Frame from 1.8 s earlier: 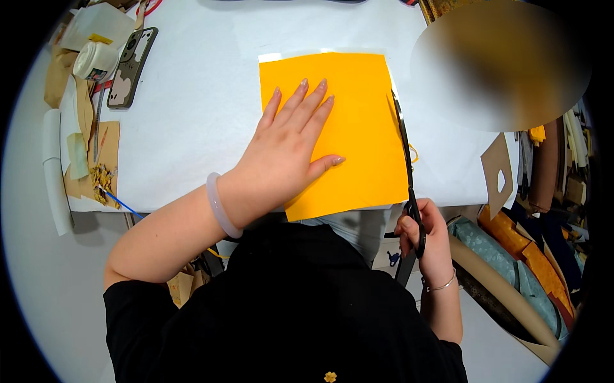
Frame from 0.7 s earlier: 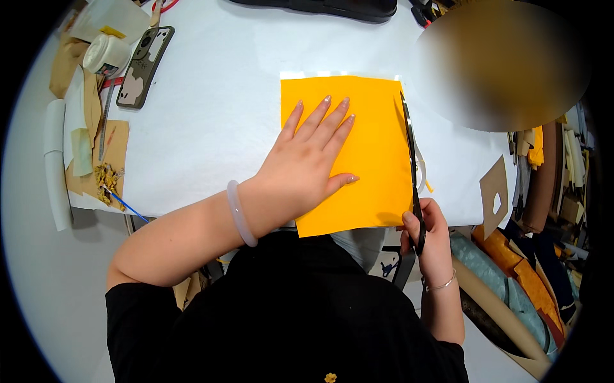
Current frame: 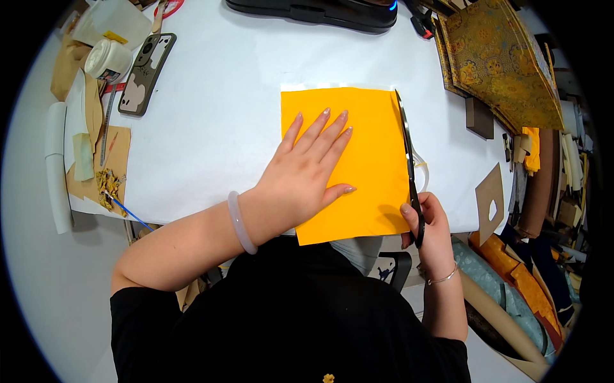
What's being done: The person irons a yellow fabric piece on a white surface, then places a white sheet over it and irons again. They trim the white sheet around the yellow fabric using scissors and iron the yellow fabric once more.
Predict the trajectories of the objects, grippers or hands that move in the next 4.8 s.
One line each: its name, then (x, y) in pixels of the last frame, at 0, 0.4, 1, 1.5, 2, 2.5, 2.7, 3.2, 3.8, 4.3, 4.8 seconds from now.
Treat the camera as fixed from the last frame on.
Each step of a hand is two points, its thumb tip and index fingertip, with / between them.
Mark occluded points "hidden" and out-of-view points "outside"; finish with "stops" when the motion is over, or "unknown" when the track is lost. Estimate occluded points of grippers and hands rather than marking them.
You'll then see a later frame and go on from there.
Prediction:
yellow fabric piece: (346, 163) (347, 163) (345, 163) (336, 160) (337, 161) (337, 162) (316, 150) (289, 116) (292, 136) stops
large black scissors: (411, 172) (411, 161) (409, 155) (405, 147) (403, 143) (401, 142) (416, 139) (421, 197) (388, 220) stops
left hand: (349, 189)/(346, 131) (349, 189)/(346, 133) (347, 189)/(349, 131) (332, 185)/(336, 126) unknown
right hand: (399, 205)/(409, 206) (402, 191)/(409, 196) (402, 182)/(411, 189) (403, 175)/(409, 184) (396, 169)/(411, 180) (398, 168)/(404, 177) (411, 167)/(416, 175) (419, 238)/(424, 233) (383, 265)/(393, 255) (381, 259)/(393, 254) (377, 259)/(392, 252)

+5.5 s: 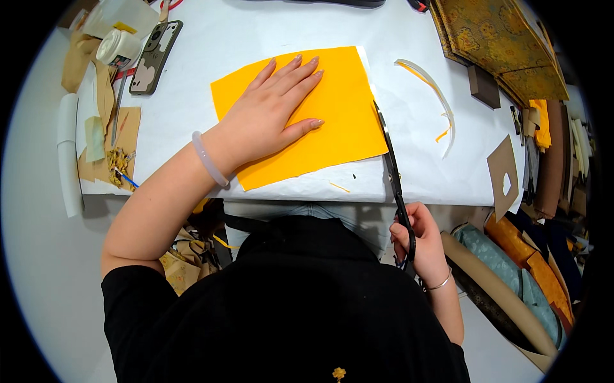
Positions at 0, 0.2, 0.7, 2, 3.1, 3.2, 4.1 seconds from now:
yellow fabric piece: (299, 113) (300, 115) (304, 123) (308, 136) (306, 140) (306, 140) (271, 130)
large black scissors: (396, 182) (396, 183) (394, 179) (394, 163) (394, 149) (394, 149) (414, 168)
left hand: (314, 119)/(320, 73) (314, 121)/(320, 75) (321, 133)/(322, 83) (323, 150)/(334, 98) (325, 156)/(334, 103) (325, 156)/(335, 102) (280, 145)/(269, 102)
right hand: (387, 228)/(403, 221) (387, 228)/(401, 221) (384, 221)/(396, 217) (384, 201)/(395, 200) (384, 184)/(396, 187) (384, 183)/(396, 187) (406, 210)/(409, 209)

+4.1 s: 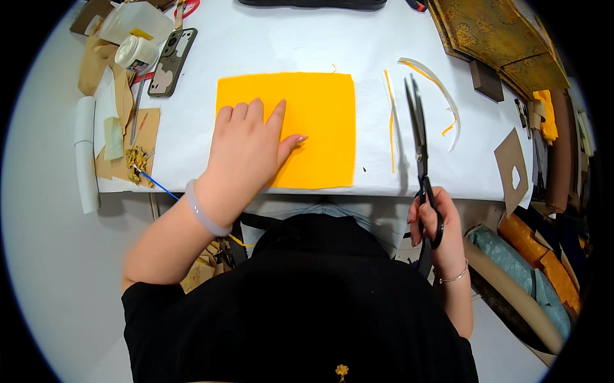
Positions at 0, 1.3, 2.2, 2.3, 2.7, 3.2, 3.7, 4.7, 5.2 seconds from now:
yellow fabric piece: (285, 129) (294, 148) (266, 136) stops
large black scissors: (422, 162) (381, 151) (433, 148) (442, 148) (493, 143) (484, 127) (489, 139) (513, 149) (510, 152)
curved white and yellow trimmed strip: (445, 92) (445, 92) (445, 92) (445, 92) (445, 92) (462, 109) (474, 127) (473, 159) (411, 103)
straight white and yellow trimmed strip: (392, 120) (392, 120) (392, 120) (392, 120) (392, 120) (392, 154) (444, 106) (458, 150) (402, 134)
left hand: (293, 143)/(282, 102) (311, 208)/(329, 161) (286, 183)/(290, 136) (285, 174)/(286, 128) (368, 111)/(353, 68) (430, 126)/(437, 95) (433, 154)/(426, 93) (451, 123)/(457, 106) (384, 205)/(396, 215)
right hand: (416, 202)/(420, 202) (376, 195)/(397, 194) (423, 197)/(432, 188) (431, 198)/(440, 188) (474, 167)/(491, 173) (472, 159)/(491, 154) (478, 179)/(495, 168) (480, 166)/(506, 157) (394, 128)/(413, 87)

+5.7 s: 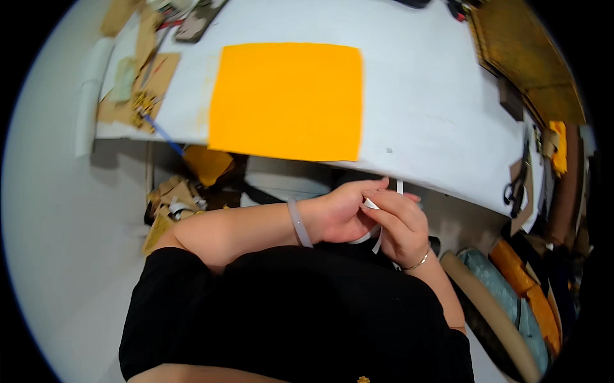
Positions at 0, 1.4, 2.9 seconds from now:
brown cordless iron: hidden outside (364, 42)
left hand: (386, 176)/(413, 200) (329, 153)/(338, 120) (291, 160)/(304, 140)
right hand: (376, 217)/(366, 203) outside (374, 18)/outside

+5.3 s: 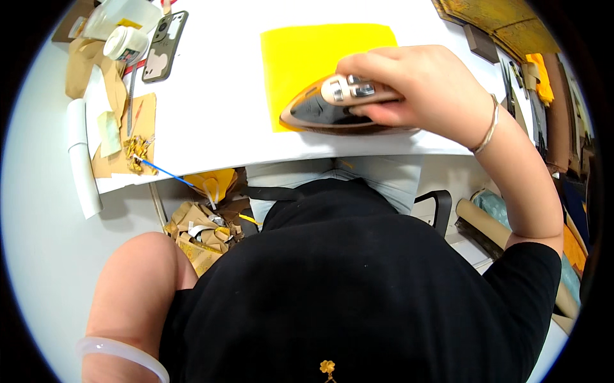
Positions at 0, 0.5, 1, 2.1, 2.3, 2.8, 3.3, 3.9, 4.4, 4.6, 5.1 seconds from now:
brown cordless iron: (350, 105) (378, 91) (382, 92) (399, 35) (401, 32) (329, 71) (301, 29) (289, 72) (285, 66) (296, 90) (303, 105)
right hand: (364, 99)/(351, 68) (391, 88)/(380, 54) (388, 79)/(385, 49) (392, 11)/outside (399, 7)/outside (354, 61)/(330, 20) (306, 15)/outside (291, 52)/(275, 25) (274, 60)/(258, 33) (293, 84)/(292, 54) (294, 102)/(303, 68)

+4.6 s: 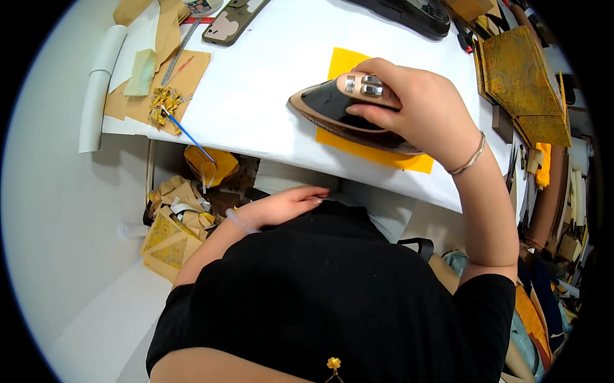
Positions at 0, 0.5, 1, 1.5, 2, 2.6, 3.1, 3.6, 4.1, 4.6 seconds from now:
brown cordless iron: (357, 113) (358, 128) (390, 142) (410, 122) (423, 126) (419, 117) (361, 66) (354, 132) (377, 84) (416, 118)
left hand: (317, 202)/(327, 191) (215, 215)/(254, 196) (226, 124)/(244, 108) (236, 99)/(254, 86) (236, 109)/(253, 100) (198, 126)/(212, 115) (203, 121)/(218, 109) (192, 126)/(205, 113) (213, 113)/(230, 100) (264, 91)/(280, 82)
right hand: (357, 107)/(366, 81) (353, 122)/(368, 97) (391, 136)/(413, 121) (413, 115)/(432, 104) (427, 123)/(446, 111) (434, 82)/(441, 76) (349, 23)/(367, 18) (351, 138)/(369, 109) (368, 71)/(394, 60) (377, 119)/(398, 75)

